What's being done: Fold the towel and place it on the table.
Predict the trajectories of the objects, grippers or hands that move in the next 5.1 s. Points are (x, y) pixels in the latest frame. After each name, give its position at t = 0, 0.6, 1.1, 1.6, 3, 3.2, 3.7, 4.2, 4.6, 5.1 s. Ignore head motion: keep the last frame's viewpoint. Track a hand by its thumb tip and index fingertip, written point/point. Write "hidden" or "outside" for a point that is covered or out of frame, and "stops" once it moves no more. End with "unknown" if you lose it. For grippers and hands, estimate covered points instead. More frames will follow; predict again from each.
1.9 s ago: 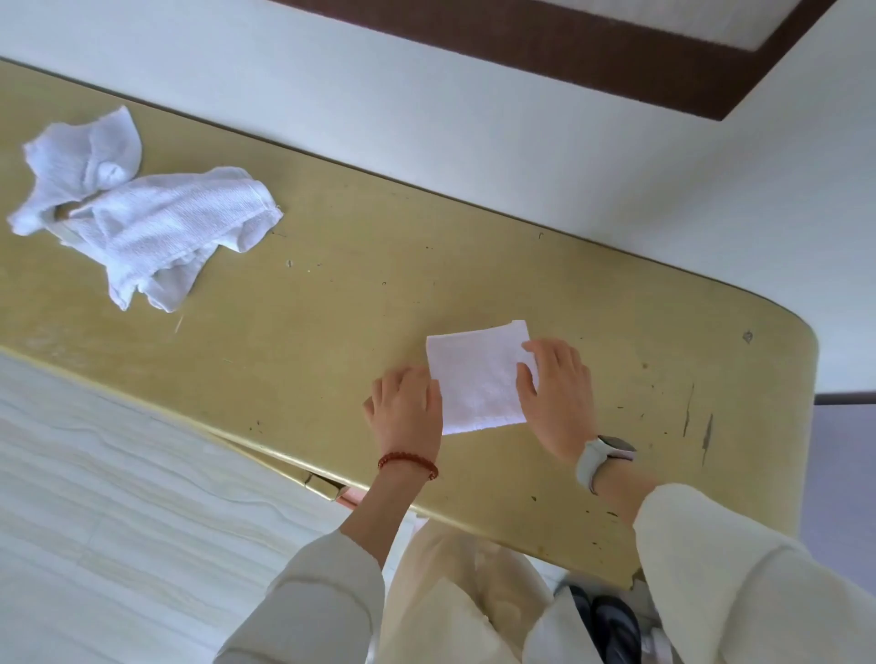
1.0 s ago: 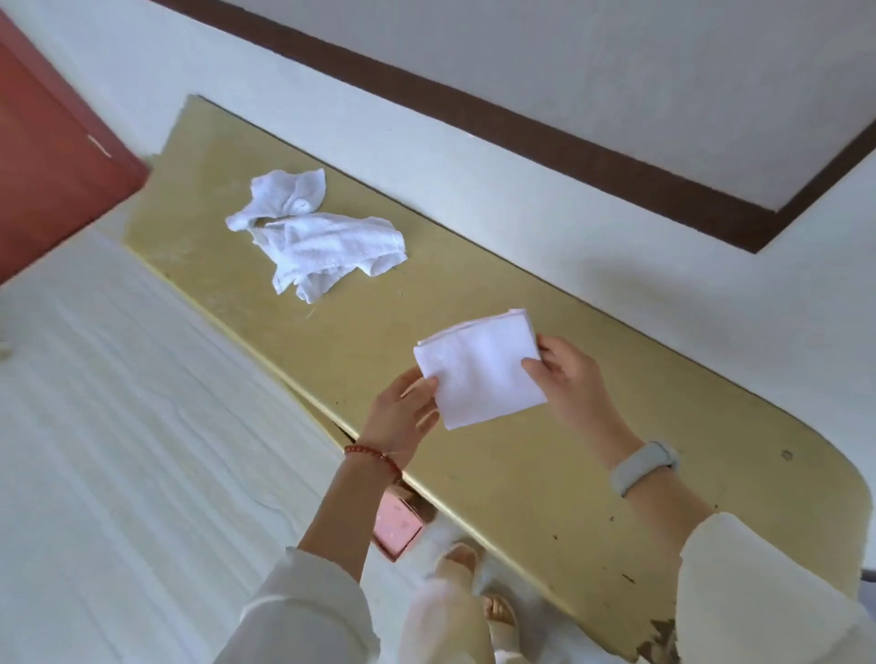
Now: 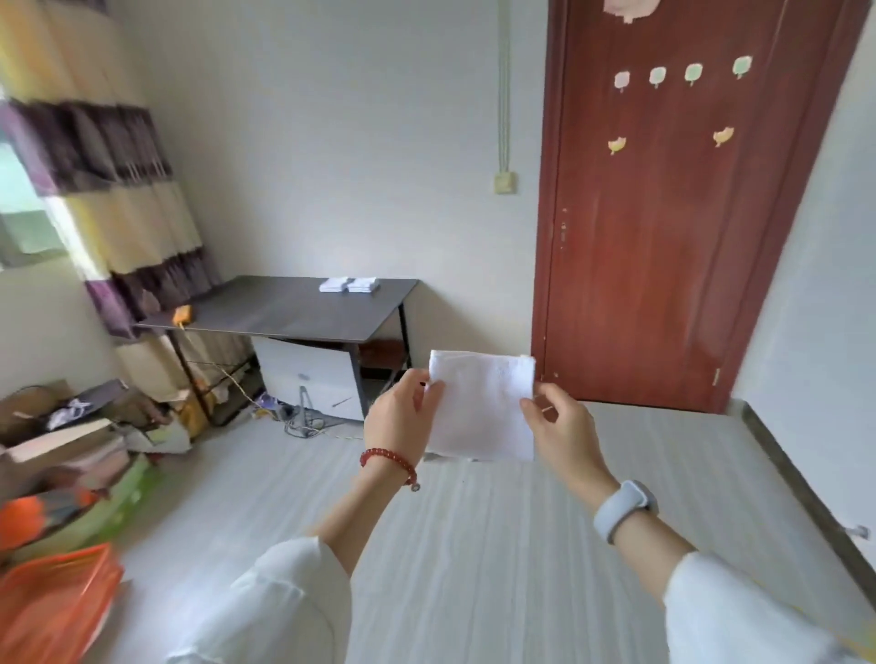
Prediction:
white towel: (480, 405) (307, 291) (268, 275) (322, 268) (333, 279) (335, 283) (335, 283) (335, 283) hidden hidden
left hand: (434, 380)/(433, 389) (282, 284)/(282, 289) (253, 272)/(252, 276) (313, 264)/(315, 268) (327, 279)/(330, 280) (331, 282)/(334, 281) (324, 271)/(326, 268) (351, 270)/(356, 271) (397, 300)/(407, 303) (464, 392)/(473, 402)
right hand: (522, 399)/(518, 398) (331, 286)/(331, 287) (283, 272)/(284, 271) (336, 266)/(336, 267) (342, 281)/(342, 277) (339, 285)/(348, 285) (336, 269)/(339, 269) (363, 275)/(364, 276) (392, 318)/(397, 320) (431, 445)/(443, 447)

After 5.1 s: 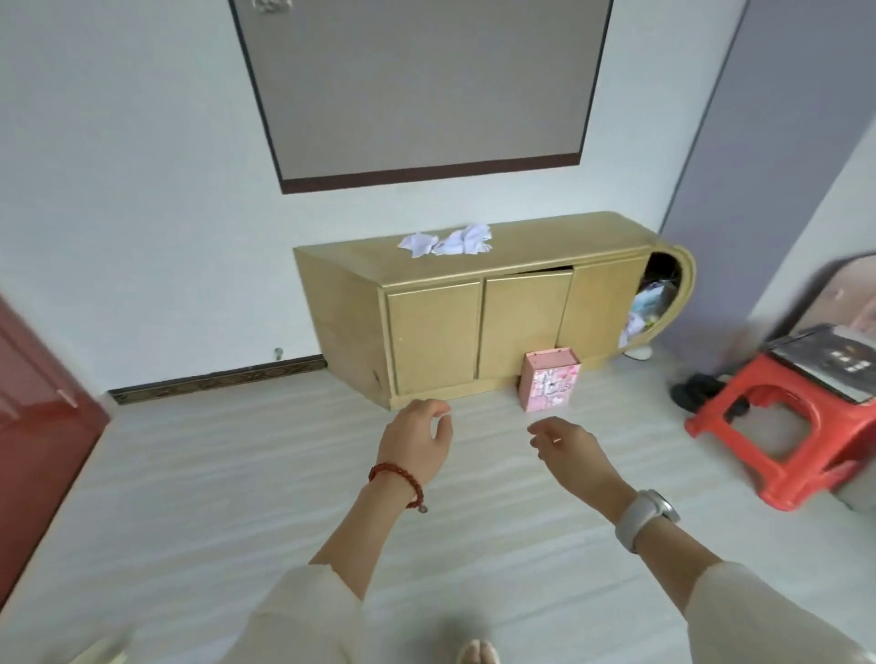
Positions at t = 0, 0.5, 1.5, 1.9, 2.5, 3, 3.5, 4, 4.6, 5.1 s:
white towel: (468, 241) (468, 241) (468, 241) (470, 227) (523, 190) (584, 183) (591, 179) (603, 237) (596, 238) (595, 244)
left hand: (445, 414)/(448, 408) (514, 255)/(516, 258) (479, 250)/(467, 247) (468, 224)/(468, 221) (518, 162)/(520, 156) (563, 146)/(567, 147) (571, 166)/(573, 165) (587, 237)/(586, 233) (567, 226)/(572, 224) (565, 227)/(564, 232)
right hand: (539, 434)/(523, 431) (581, 272)/(569, 275) (514, 235)/(507, 237) (488, 228)/(483, 226) (530, 169)/(528, 172) (607, 165)/(610, 169) (631, 166)/(625, 167) (638, 231)/(632, 237) (620, 218)/(618, 219) (618, 223)/(615, 226)

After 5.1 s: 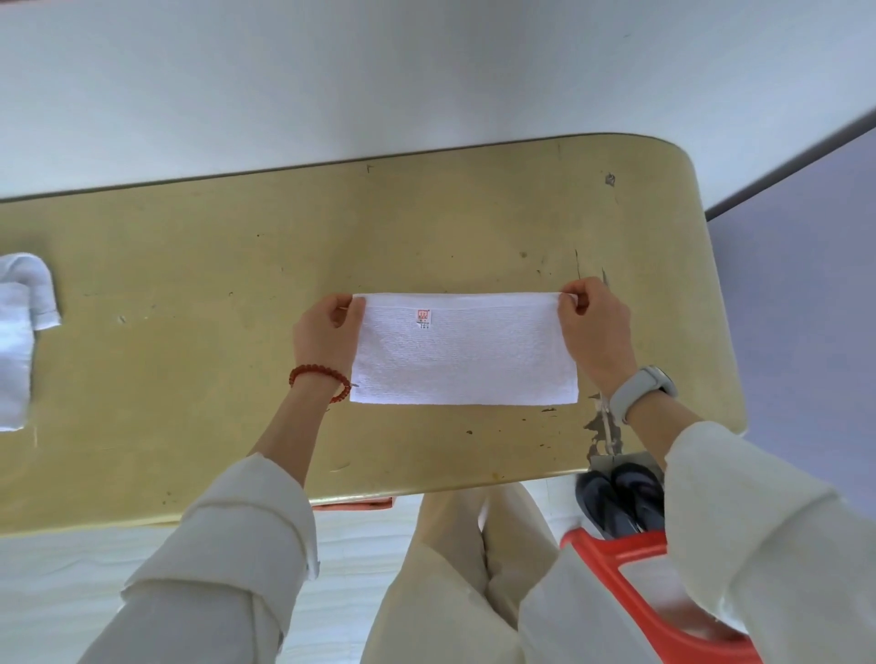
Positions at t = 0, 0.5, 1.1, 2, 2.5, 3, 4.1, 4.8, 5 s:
white towel: (464, 348) (464, 348) (456, 351) (446, 353) (395, 344) (390, 345) (390, 365) (386, 358) (380, 359)
left hand: (354, 295)/(360, 302) (358, 296)/(345, 287) (411, 299)/(412, 302) (386, 368)/(396, 342) (432, 420)/(430, 389) (444, 440)/(440, 415) (338, 368)/(338, 401) (329, 344)/(326, 364) (318, 347)/(311, 359)
right hand: (572, 292)/(561, 291) (565, 288)/(567, 273) (489, 292)/(489, 299) (542, 350)/(527, 339) (516, 413)/(503, 405) (500, 381)/(503, 396) (416, 312)/(419, 319) (395, 283)/(406, 291) (397, 289)/(396, 270)

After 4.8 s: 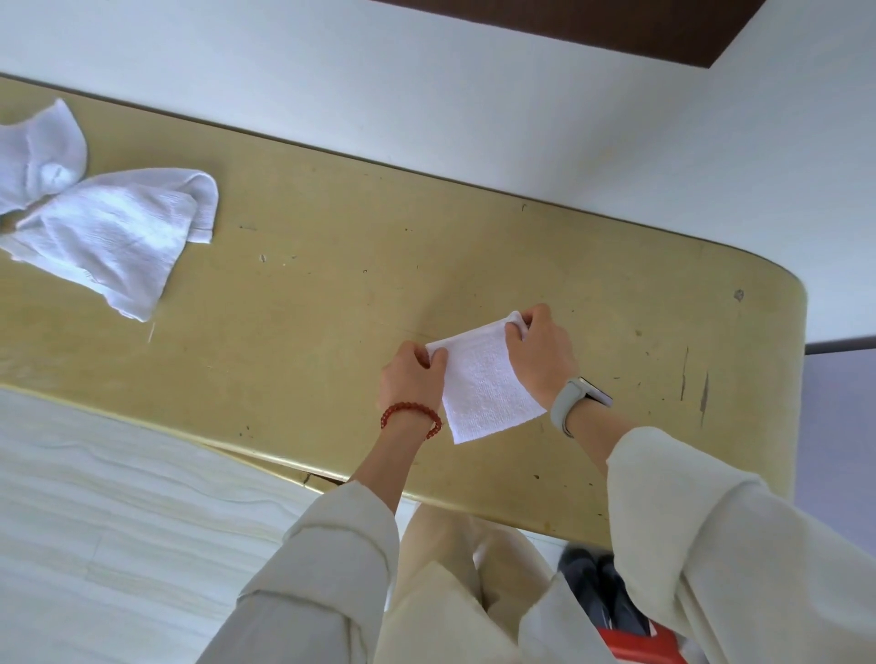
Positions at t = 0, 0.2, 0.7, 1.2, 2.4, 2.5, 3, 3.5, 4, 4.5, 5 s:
white towel: (482, 379) (481, 379) (476, 372) (480, 371) (308, 574) outside outside outside hidden hidden outside
left hand: (438, 349)/(431, 365) (431, 348)/(419, 356) (466, 404)/(442, 358) (427, 366)/(422, 365) (155, 597)/(158, 549) outside outside unknown
right hand: (518, 317)/(521, 326) (526, 325)/(528, 307) (496, 378)/(485, 340) (527, 353)/(529, 361) (354, 512)/(337, 501) (189, 593)/(177, 591) outside outside unknown

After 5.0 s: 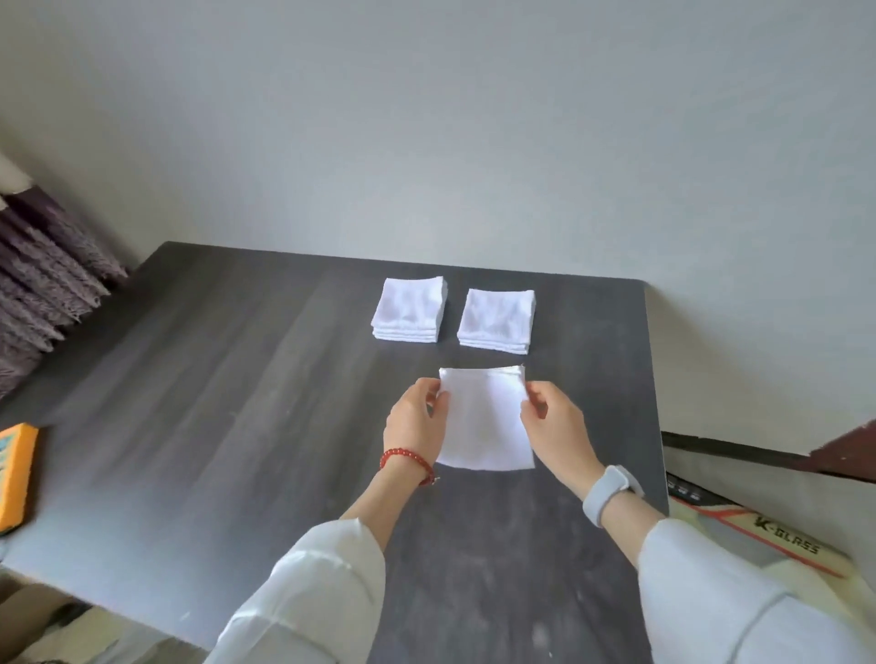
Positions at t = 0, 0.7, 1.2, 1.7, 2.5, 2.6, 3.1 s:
white towel: (485, 418) (492, 305) (493, 311) (495, 311) (499, 323) (499, 323) hidden
left hand: (441, 391)/(442, 387) (459, 282)/(461, 285) (466, 310)/(471, 283) (485, 310)/(479, 286) (703, 482)/(707, 449) outside unknown
right hand: (528, 401)/(521, 388) (527, 291)/(523, 289) (527, 308)/(527, 291) (510, 303)/(517, 284) (855, 601)/(822, 569) outside unknown

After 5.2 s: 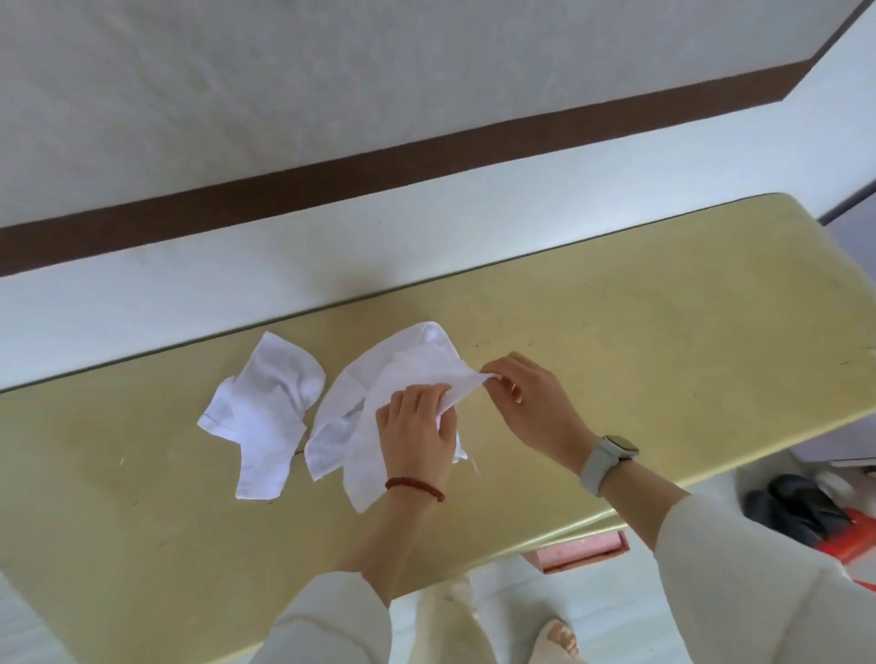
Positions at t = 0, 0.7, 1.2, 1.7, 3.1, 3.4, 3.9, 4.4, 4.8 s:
white towel: (411, 390) (800, 284) outside (779, 371) (742, 343) (733, 346) (731, 345) (740, 342) (728, 341)
left hand: (450, 407)/(449, 401) (734, 257)/(709, 262) (847, 199)/(846, 194) (741, 429)/(733, 426) (699, 307)/(680, 305) (712, 311)/(702, 316) (696, 307)/(701, 310) (735, 336)/(707, 323) (714, 307)/(675, 289)
right hand: (488, 375)/(477, 376) outside outside outside (796, 287)/(780, 283) (757, 305)/(741, 309) (756, 288)/(746, 304) (780, 306)/(757, 298) (792, 321)/(769, 316)

